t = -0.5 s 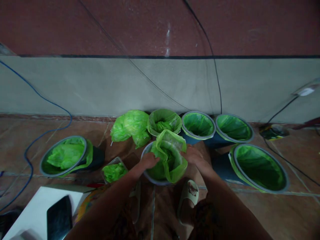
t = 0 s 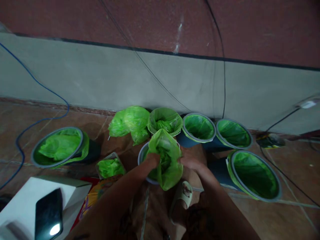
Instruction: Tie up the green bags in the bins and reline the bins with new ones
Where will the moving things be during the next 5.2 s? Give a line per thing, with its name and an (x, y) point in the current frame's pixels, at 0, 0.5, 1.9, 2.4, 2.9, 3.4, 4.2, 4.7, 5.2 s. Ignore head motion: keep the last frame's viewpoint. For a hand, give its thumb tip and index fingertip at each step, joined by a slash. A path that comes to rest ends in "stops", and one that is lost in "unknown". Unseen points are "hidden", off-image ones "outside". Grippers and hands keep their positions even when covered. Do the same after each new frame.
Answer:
filled green drawstring bag: (165, 159) (165, 158) (163, 158) (164, 158) (160, 160) (156, 162) stops
left hand: (160, 164)/(161, 160) (150, 151)/(147, 149) (158, 167)/(157, 157) (149, 151)/(152, 154) (151, 155)/(155, 157) (157, 155)/(162, 137) (162, 147)/(164, 153) (174, 161)/(175, 167) (165, 150)/(164, 155)

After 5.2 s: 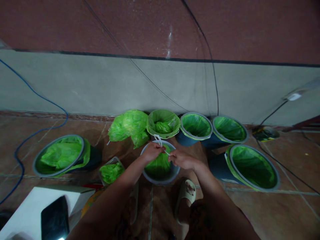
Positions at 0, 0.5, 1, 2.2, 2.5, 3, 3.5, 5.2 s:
left hand: (165, 149)/(164, 154) (163, 151)/(167, 153) (163, 145)/(166, 145) (171, 155)/(168, 156) (170, 148)/(168, 152) (167, 147)/(166, 148) (164, 150)/(167, 149) unknown
right hand: (169, 161)/(170, 166) (167, 150)/(159, 149) (166, 145)/(164, 146) (167, 144)/(168, 151) (166, 145)/(162, 146) (170, 144)/(173, 151) (171, 153)/(172, 157) (170, 151)/(168, 155)

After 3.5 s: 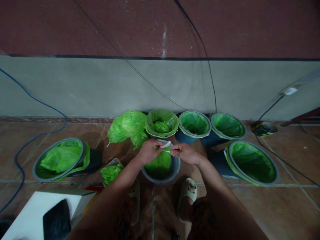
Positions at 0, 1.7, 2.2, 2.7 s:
filled green drawstring bag: (160, 162) (162, 163) (159, 163) (167, 161)
right hand: (170, 152)/(172, 156) (169, 150)/(168, 154) (163, 160)/(159, 144) (169, 138)/(165, 147)

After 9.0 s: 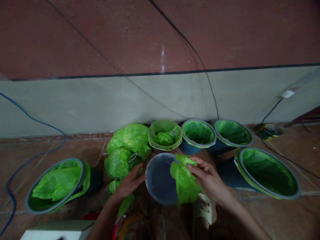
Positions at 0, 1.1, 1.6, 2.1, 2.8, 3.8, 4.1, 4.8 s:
new empty green bin bag: (186, 179) (188, 172) (198, 171) (202, 164) (195, 169) (189, 163) (180, 158) (173, 165)
left hand: (146, 177)/(144, 164) (195, 196)/(194, 193) (161, 183)/(163, 180) (182, 172)/(182, 156) (165, 160)/(170, 149) (159, 158)/(159, 154) unknown
right hand: (187, 166)/(185, 163) (193, 165)/(191, 163) (242, 158)/(240, 155) (218, 176)/(206, 169) (231, 173)/(219, 159) (228, 170)/(219, 157) (235, 169)/(225, 157) (214, 180)/(208, 170)

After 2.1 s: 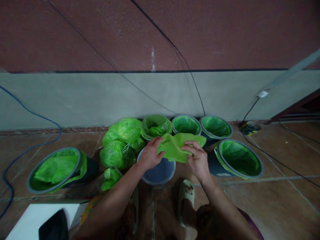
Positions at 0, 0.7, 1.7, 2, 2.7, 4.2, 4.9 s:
new empty green bin bag: (179, 147) (174, 151) (170, 147) (165, 145) (157, 148) (188, 107) (153, 187)
left hand: (163, 154)/(165, 142) (150, 145)/(155, 136) (147, 144)/(147, 142) unknown
right hand: (190, 154)/(181, 150) (199, 153)/(192, 142) (197, 150)/(192, 141) (205, 151)/(198, 142) (186, 158)/(185, 153) unknown

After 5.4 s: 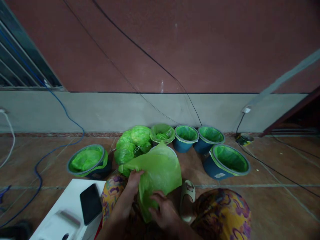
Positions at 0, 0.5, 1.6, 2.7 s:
new empty green bin bag: (156, 173) (146, 176) (161, 169) (172, 145)
right hand: (155, 209)/(150, 199) (180, 172)/(173, 175) (203, 161)/(201, 158) (233, 163)/(231, 157)

